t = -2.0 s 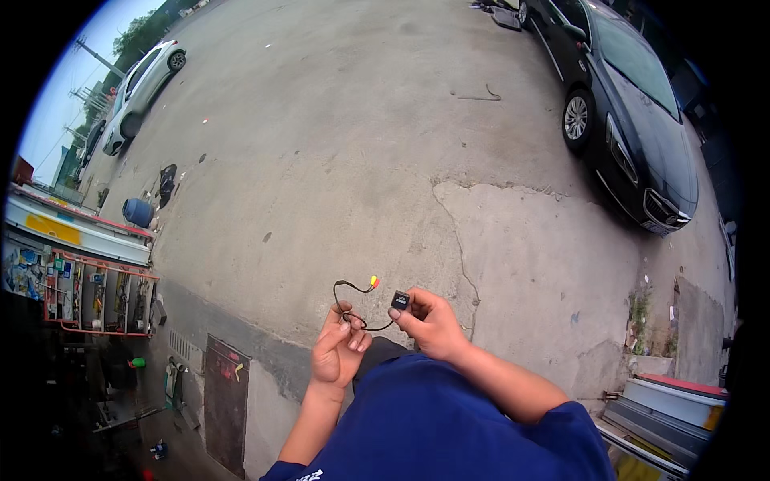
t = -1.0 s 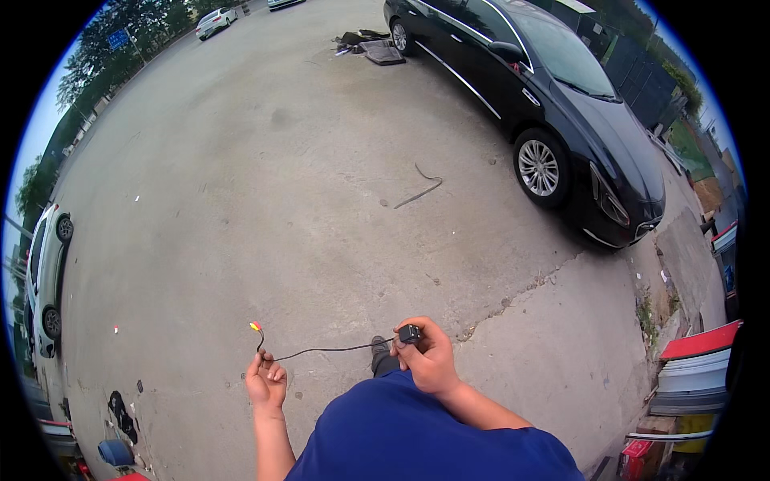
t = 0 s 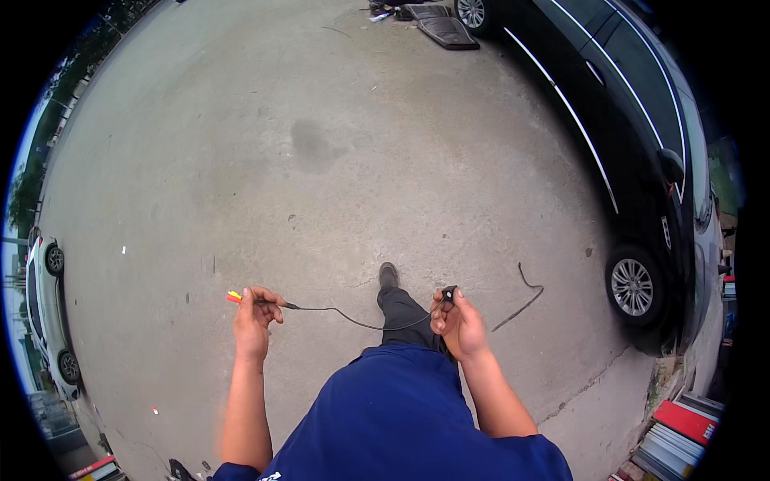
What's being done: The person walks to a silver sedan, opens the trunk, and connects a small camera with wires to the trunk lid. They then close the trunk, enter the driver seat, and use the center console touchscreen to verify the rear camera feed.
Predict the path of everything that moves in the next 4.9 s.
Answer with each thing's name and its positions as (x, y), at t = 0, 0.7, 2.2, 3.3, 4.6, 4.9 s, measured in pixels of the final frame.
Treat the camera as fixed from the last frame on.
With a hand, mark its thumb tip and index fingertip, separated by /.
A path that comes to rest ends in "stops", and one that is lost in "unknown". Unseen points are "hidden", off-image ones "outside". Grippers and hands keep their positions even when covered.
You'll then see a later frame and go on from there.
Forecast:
small black camera with cable: (346, 317) (229, 49) outside outside outside outside
left hand: (246, 289)/(269, 298) (232, 46)/(231, 48) outside outside outside outside
right hand: (460, 283)/(438, 289) (392, 112)/(395, 121) outside outside outside outside

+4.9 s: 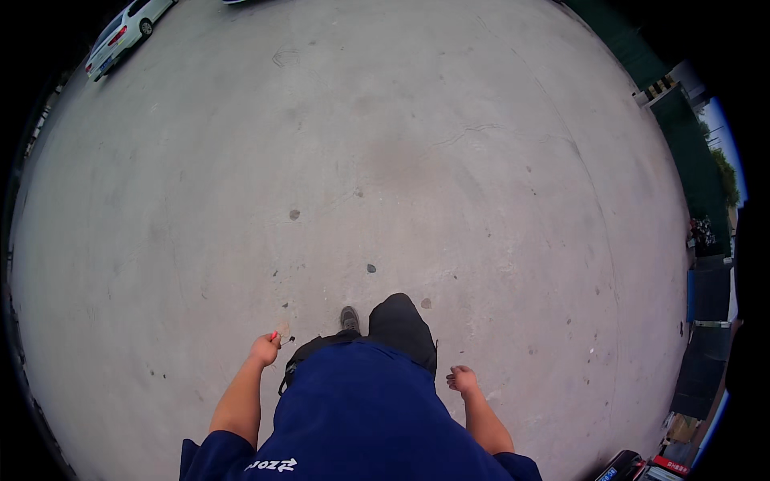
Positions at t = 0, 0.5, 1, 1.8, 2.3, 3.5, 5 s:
small black camera with cable: (284, 338) (319, 126) (303, 49) outside outside outside outside
left hand: (280, 336)/(278, 345) (295, 152)/(295, 159) (305, 47)/(307, 52) outside outside outside outside
right hand: (450, 369)/(447, 371) (452, 171)/(449, 175) (441, 47)/(441, 51) outside outside outside outside

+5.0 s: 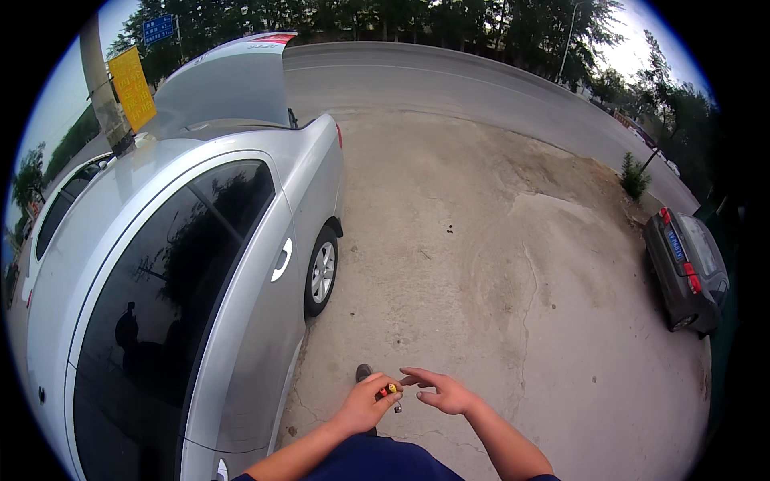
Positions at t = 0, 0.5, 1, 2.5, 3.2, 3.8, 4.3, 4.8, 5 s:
small black camera with cable: (395, 397) (415, 197) (387, 118) (292, 77) (262, 83) (261, 86) (258, 91) (263, 87) (260, 84)
left hand: (400, 395)/(400, 391) (406, 183)/(407, 182) (331, 120)/(330, 121) (260, 82)/(250, 87) (261, 85)/(257, 87) (259, 87)/(255, 88) (259, 86)/(254, 88) (265, 88)/(260, 92) (264, 83)/(262, 85)
right hand: (417, 393)/(408, 372) (417, 202)/(413, 207) (388, 118)/(385, 121) (287, 76)/(286, 76) (262, 82)/(261, 85) stops

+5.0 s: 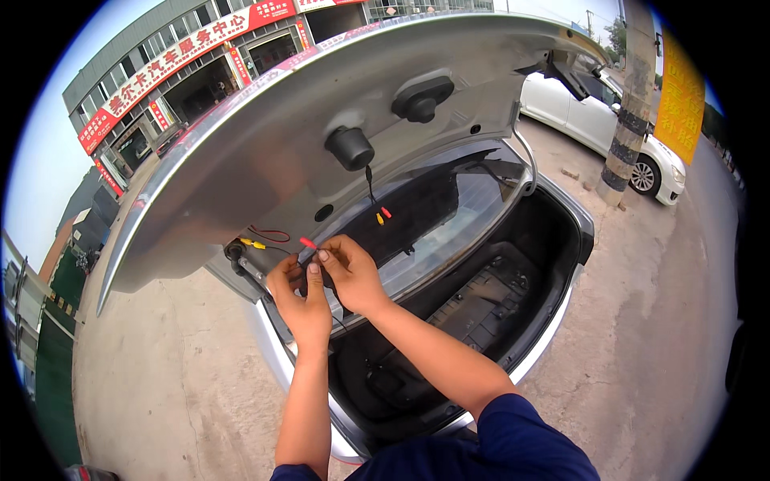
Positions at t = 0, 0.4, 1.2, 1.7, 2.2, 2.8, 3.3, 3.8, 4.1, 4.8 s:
small black camera with cable: (306, 255) (336, 255) (338, 266) (329, 273) (314, 291) (319, 274) (357, 290) (358, 288) (357, 289) (337, 272)
black cable with red and yellow plugs: (375, 201) (369, 199) (328, 220) (355, 212) (373, 217) (361, 185) stops
red and black power lead: (269, 233) (269, 233) (269, 233) (269, 233) (269, 233) (271, 236) hidden hidden hidden (255, 221)
left hand: (308, 266)/(297, 258) (342, 246)/(341, 240) (341, 264)/(338, 262) (336, 270)/(332, 267) (294, 264)/(297, 261) (311, 239)/(311, 238) (297, 199)/(290, 190) (286, 196)/(290, 189) (295, 192)/(292, 184) (333, 389)/(331, 384)
right hand: (322, 254)/(319, 253) (372, 231)/(368, 228) (345, 229)/(336, 239) (365, 220)/(356, 228) (371, 228)/(367, 217) (305, 177)/(304, 169) (299, 132)/(288, 136) (299, 132)/(288, 137) (298, 139)/(287, 144) (371, 331)/(367, 326)

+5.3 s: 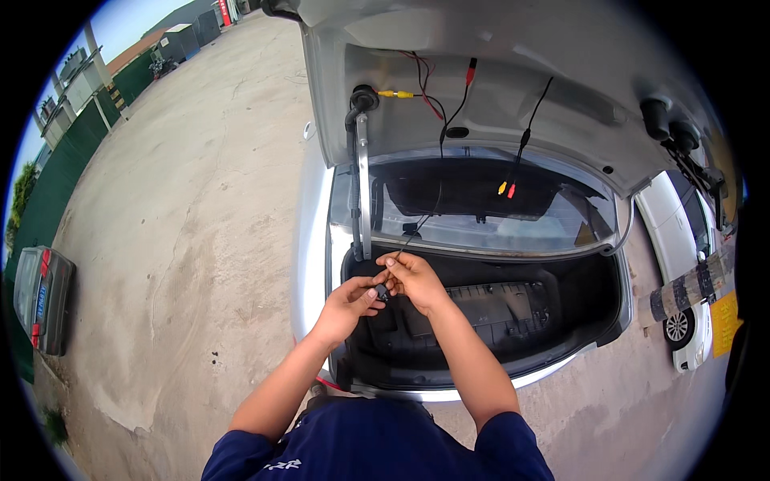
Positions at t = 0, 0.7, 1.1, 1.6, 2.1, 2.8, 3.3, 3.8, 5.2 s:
small black camera with cable: (436, 198) (438, 197) (450, 181) (455, 184) (454, 185) (454, 185) (454, 185) hidden hidden
left hand: (373, 292)/(377, 285) (404, 279)/(402, 257) (332, 318)/(335, 307) (301, 328)/(301, 320) (297, 333)/(297, 327) (249, 357)/(250, 358) (222, 295)/(224, 296) (196, 240)/(196, 245) (395, 7)/(399, 5)
right hand: (389, 259)/(379, 264) (419, 257)/(423, 255) (445, 247)/(448, 244) (447, 249)/(450, 247) (447, 270)/(461, 258) (363, 296)/(373, 282) (277, 244)/(281, 233) (261, 138)/(264, 134) (324, 63)/(328, 65)

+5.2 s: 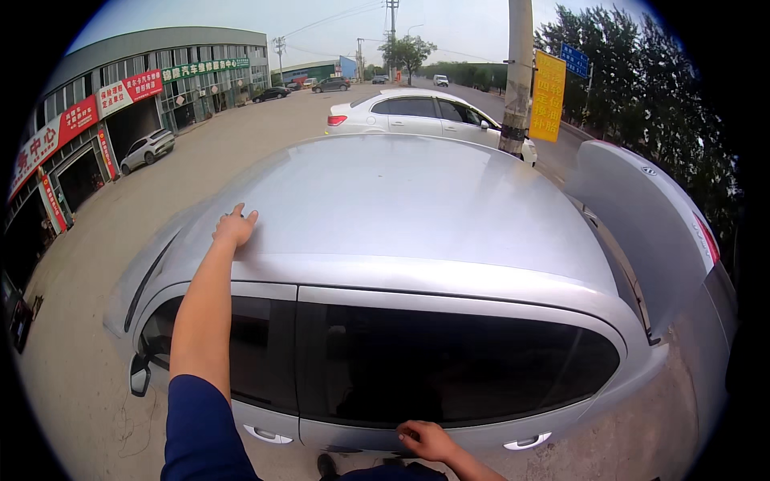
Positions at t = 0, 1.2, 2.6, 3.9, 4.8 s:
black car key: (235, 216) outside (321, 453) hidden hidden
silver sedan driver door: (235, 367) (241, 390) (161, 472) (153, 410) (192, 424)
left hand: (252, 216)/(239, 208) (290, 452)/(281, 438) outside (184, 433)/(184, 439) (172, 435)/(167, 446)
right hand: (401, 440)/(400, 432) outside (302, 460)/(298, 451) (255, 285)/(258, 288) (237, 260)/(238, 266)

